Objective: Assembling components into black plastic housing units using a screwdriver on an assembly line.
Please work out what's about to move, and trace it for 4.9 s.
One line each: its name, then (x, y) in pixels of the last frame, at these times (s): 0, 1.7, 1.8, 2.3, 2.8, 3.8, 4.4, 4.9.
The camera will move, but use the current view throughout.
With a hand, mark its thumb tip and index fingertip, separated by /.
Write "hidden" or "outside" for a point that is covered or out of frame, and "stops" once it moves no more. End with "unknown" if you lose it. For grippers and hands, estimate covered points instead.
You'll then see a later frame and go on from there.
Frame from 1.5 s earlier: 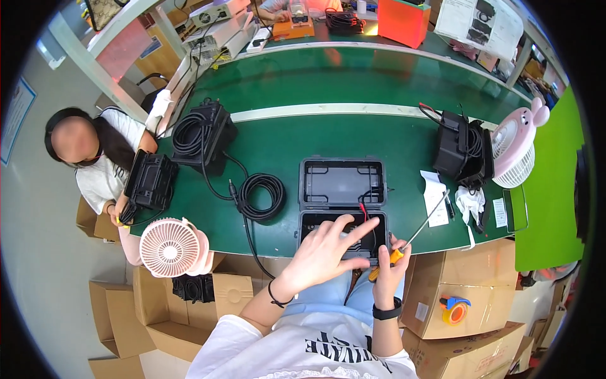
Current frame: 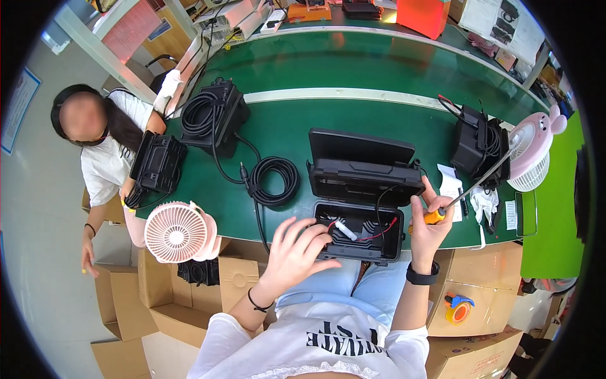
black plastic case with hinged lid: (362, 201) (360, 196) (362, 190) (361, 181) (359, 179) (360, 178) (359, 170) (366, 157)
long screwdriver with yellow handle: (451, 205) (447, 198) (448, 196) (430, 193) (423, 196) (426, 206) (417, 186) (396, 163)
left hand: (337, 262)/(327, 240) (362, 255)/(378, 243) (368, 245)/(380, 226) (352, 216)/(335, 204) (340, 214)/(328, 195) (340, 201)/(324, 183) (338, 186)/(324, 169) (341, 162)/(340, 147)
right hand: (413, 198)/(431, 205) (416, 195)/(426, 204) (418, 195)/(426, 206) (399, 195)/(416, 206) (398, 197)/(412, 211) (395, 206)/(412, 208) (386, 198)/(408, 196) (372, 194)/(400, 171)

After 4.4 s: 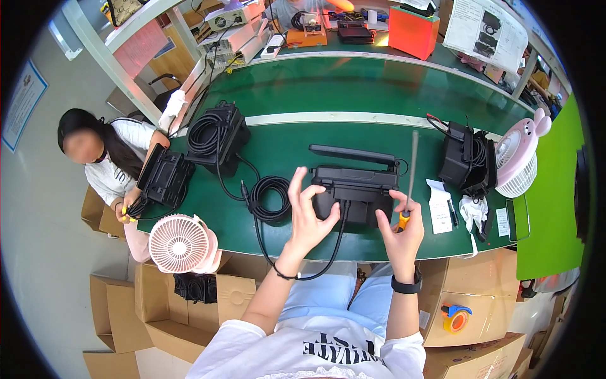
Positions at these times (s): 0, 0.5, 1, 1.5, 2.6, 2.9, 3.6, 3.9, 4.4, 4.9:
black plastic case with hinged lid: (353, 188) (360, 175) stops
long screwdriver with yellow handle: (408, 200) (388, 180) (387, 183) (398, 191) (403, 247) (380, 233) (376, 229) (373, 237) (357, 243) (357, 232)
left hand: (334, 203)/(321, 186) (337, 181)/(336, 166) (333, 180)/(332, 176) (330, 181)/(334, 180) (371, 175)/(368, 152) (358, 152)/(356, 149) (354, 151)/(355, 150) stops
right hand: (379, 213)/(399, 210) (366, 209)/(392, 186) (368, 210)/(387, 188) (369, 207)/(393, 189) (393, 272)/(406, 247) (383, 260)/(388, 239) (380, 256)/(384, 233) (370, 261)/(374, 233) (355, 271)/(361, 239) (354, 259)/(362, 230)

